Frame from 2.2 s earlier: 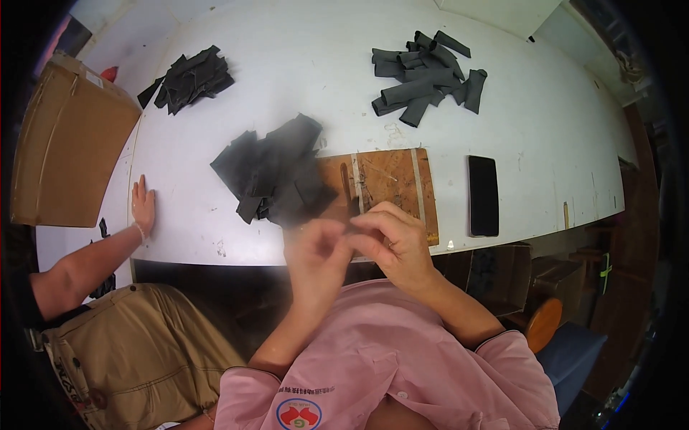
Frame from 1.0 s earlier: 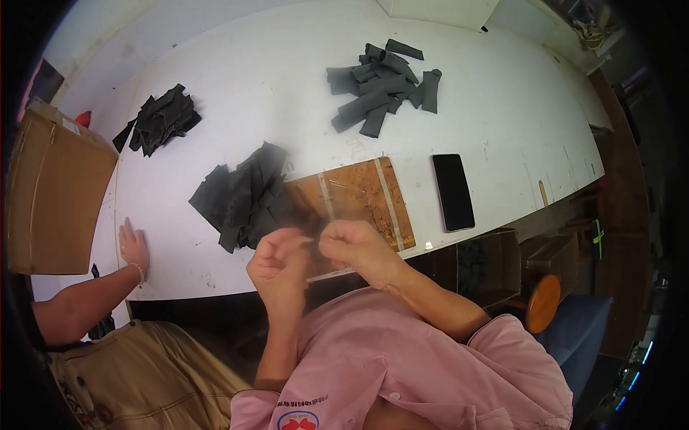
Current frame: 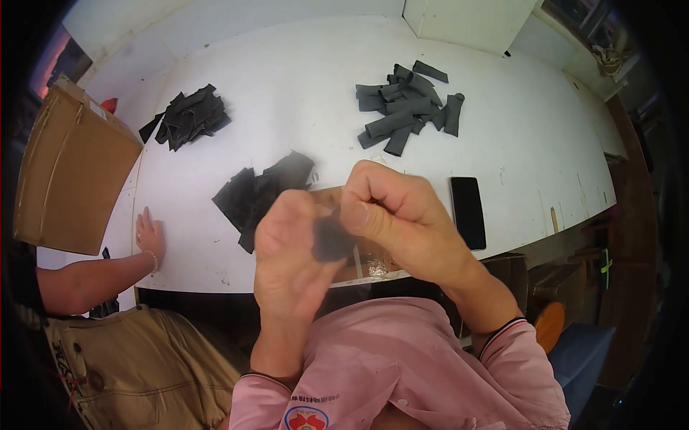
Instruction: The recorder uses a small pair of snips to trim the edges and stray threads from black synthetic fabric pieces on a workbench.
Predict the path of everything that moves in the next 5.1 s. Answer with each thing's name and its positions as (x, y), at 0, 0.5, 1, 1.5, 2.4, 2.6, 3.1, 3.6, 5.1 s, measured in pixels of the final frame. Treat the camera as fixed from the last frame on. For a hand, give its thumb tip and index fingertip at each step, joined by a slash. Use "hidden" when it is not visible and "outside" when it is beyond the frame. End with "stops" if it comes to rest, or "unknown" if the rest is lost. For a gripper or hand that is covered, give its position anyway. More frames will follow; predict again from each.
black fabric sleeve: (332, 238) (325, 210) (308, 205) (340, 207) (344, 216) (346, 220) (338, 216) (332, 216) (409, 101)
left hand: (317, 234)/(314, 212) (306, 204)/(319, 183) (287, 200)/(295, 186) (325, 211)/(322, 186) (354, 218)/(349, 197) (341, 216)/(338, 196) (311, 209)/(314, 198) (314, 209)/(318, 200) (263, 219)/(259, 218)
right hand: (341, 209)/(353, 221) (333, 188)/(341, 209) (319, 191)/(330, 209) (342, 194)/(345, 202) (340, 230)/(349, 225) (340, 229)/(349, 221) (340, 230)/(356, 222) (341, 230)/(353, 225) (380, 230)/(370, 234)

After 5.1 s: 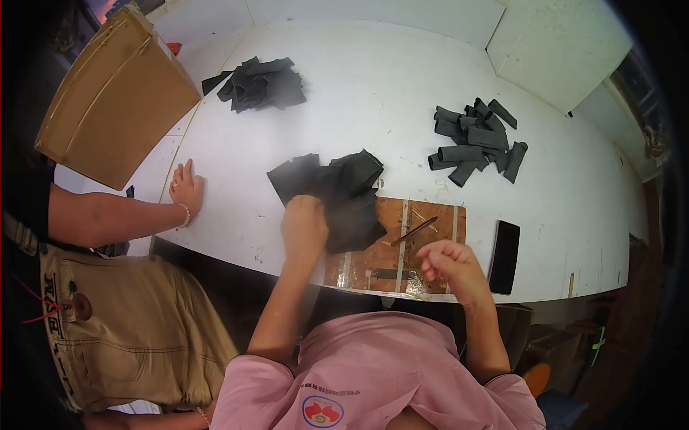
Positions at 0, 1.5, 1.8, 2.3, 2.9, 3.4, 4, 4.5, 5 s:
black fabric sleeve: hidden (447, 257) (446, 257) (444, 258) (442, 252) (422, 262) (416, 237) (418, 242) (417, 323)
left hand: (319, 208)/(316, 206) (405, 295)/(409, 277) (411, 291)/(410, 277) (418, 288)/(417, 275) (416, 277)/(418, 268) (419, 279)/(417, 277) (409, 264)/(406, 243) (396, 258)/(397, 242) (413, 333)/(442, 297)
right hand: (434, 252)/(423, 253) (450, 273)/(435, 262) (452, 265)/(436, 260) (450, 257)/(437, 254) (450, 259)/(437, 252) (426, 283)/(434, 263) (428, 263)/(432, 255) (414, 265)/(413, 271) (429, 291)/(425, 293)

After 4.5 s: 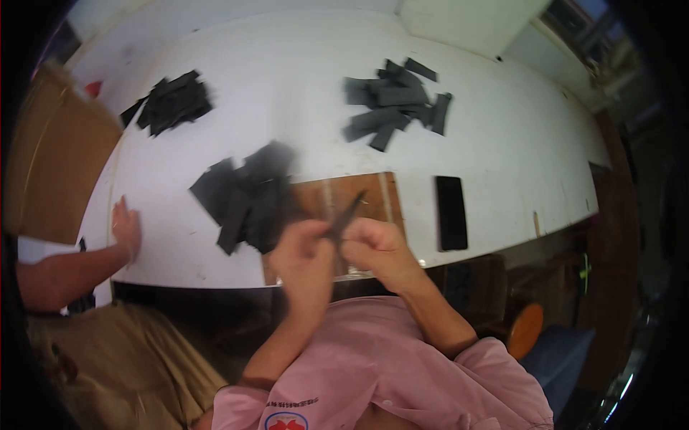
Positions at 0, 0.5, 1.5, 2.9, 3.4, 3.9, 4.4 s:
black fabric sleeve: (344, 220) (352, 307) (333, 312) (325, 207) (317, 202) (328, 207) (312, 212)
left hand: (326, 242)/(322, 226) (345, 320)/(369, 276) (309, 294)/(318, 272) (320, 213)/(313, 191) (325, 209)/(323, 199) (339, 209)/(335, 190) (285, 204)/(293, 200)
right hand: (344, 245)/(347, 251) (358, 270)/(358, 273) (349, 263)/(358, 259) (329, 196)/(332, 208) (322, 223)/(340, 215) (328, 226)/(343, 221) (321, 223)/(339, 220)

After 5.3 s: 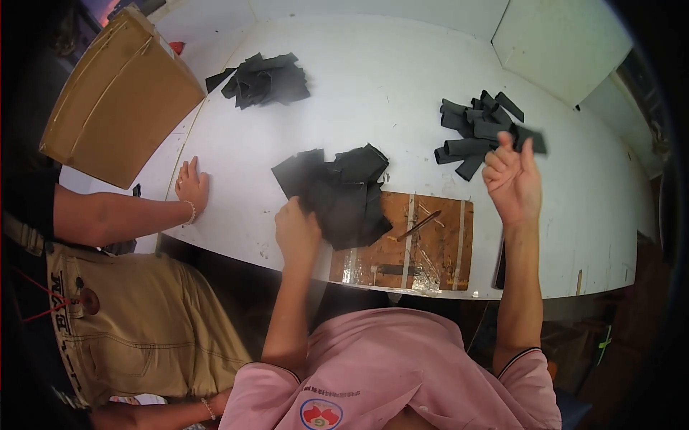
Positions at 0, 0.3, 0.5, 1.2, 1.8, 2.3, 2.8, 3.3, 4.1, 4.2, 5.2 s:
black fabric sleeve: (524, 139) (507, 174) stops
black fabric sleeve: hidden hidden hidden (408, 271) (432, 254) (446, 248) (448, 250) (444, 255) (417, 224) (427, 228) (448, 271)
left hand: (308, 213)/(295, 199) (305, 218)/(298, 208) (294, 214)/(286, 200) (391, 262)/(390, 250) (392, 244)/(395, 234) (414, 249)/(418, 244) (412, 243)/(415, 243) (416, 250)/(417, 249) (420, 256)/(417, 245) (427, 265)/(424, 249) (435, 287)/(446, 243)
right hand: (525, 141)/(501, 152) (455, 240)/(447, 247) (408, 281)/(413, 278) (425, 266)/(424, 261) (427, 265)/(426, 249) (432, 255)/(442, 254) (443, 267)/(454, 258) (449, 266)/(458, 265) (437, 262)/(438, 254) (438, 265)/(441, 258) (460, 269)/(454, 270)

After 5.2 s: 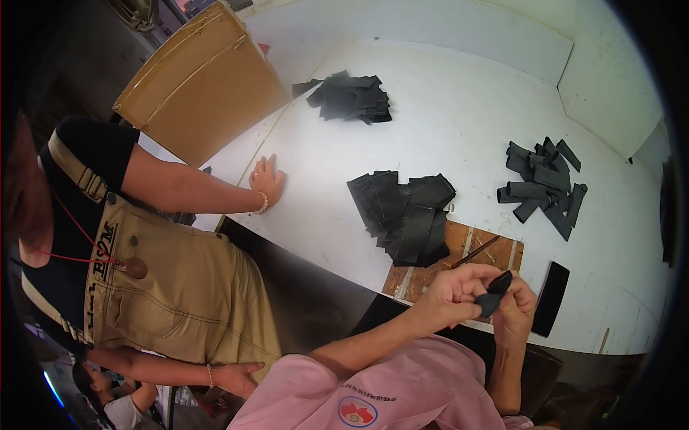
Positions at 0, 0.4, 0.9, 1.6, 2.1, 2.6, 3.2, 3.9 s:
black fabric sleeve: (494, 293) (496, 290) (459, 332) (461, 233) (462, 242) (458, 252) (473, 254) (448, 245)
left hand: (479, 311)/(496, 272) (479, 292)/(487, 280) (466, 311)/(482, 290) (456, 223)/(474, 207) (460, 237)/(462, 208) (469, 251)/(470, 244) (493, 252)/(494, 237) (453, 223)/(465, 220)
right hand: (504, 298)/(498, 300) (499, 293)/(498, 302) (484, 304)/(485, 314) (482, 225)/(483, 241) (479, 237)/(476, 251) (460, 266)/(475, 262) (464, 262)/(471, 260) (458, 262)/(476, 264)

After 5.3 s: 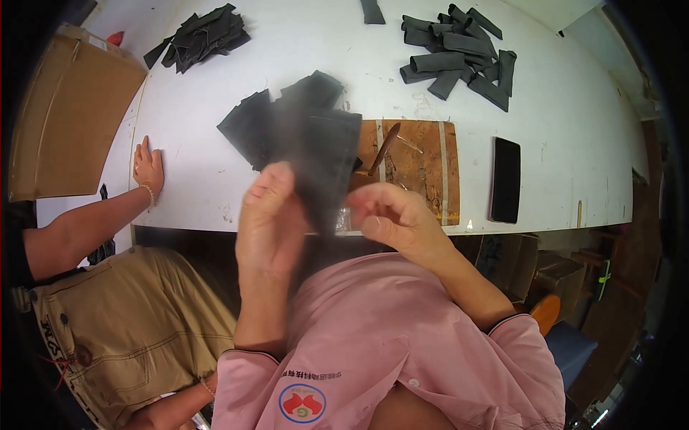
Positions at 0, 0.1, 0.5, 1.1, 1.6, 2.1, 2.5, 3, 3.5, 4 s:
black fabric sleeve: (326, 167) (346, 186) (395, 196) (405, 179) (387, 188) (369, 196) (373, 187) (384, 200) (383, 193) (390, 295)
left hand: (287, 167)/(293, 167) (312, 179)/(316, 183) (345, 191)/(343, 193) (353, 222)/(350, 212) (354, 221)/(348, 220) (356, 217)/(349, 200) (344, 211)/(344, 195) (382, 238)/(376, 202) (361, 207)/(347, 191) (346, 329)/(414, 198)
right hand: (362, 224)/(353, 206) (359, 231)/(348, 207) (360, 215)/(359, 200) (377, 190)/(367, 195) (382, 235)/(391, 209) (378, 215)/(381, 205) (369, 215)/(370, 222) (397, 211)/(395, 215) (387, 205)/(397, 203) (413, 279)/(431, 259)

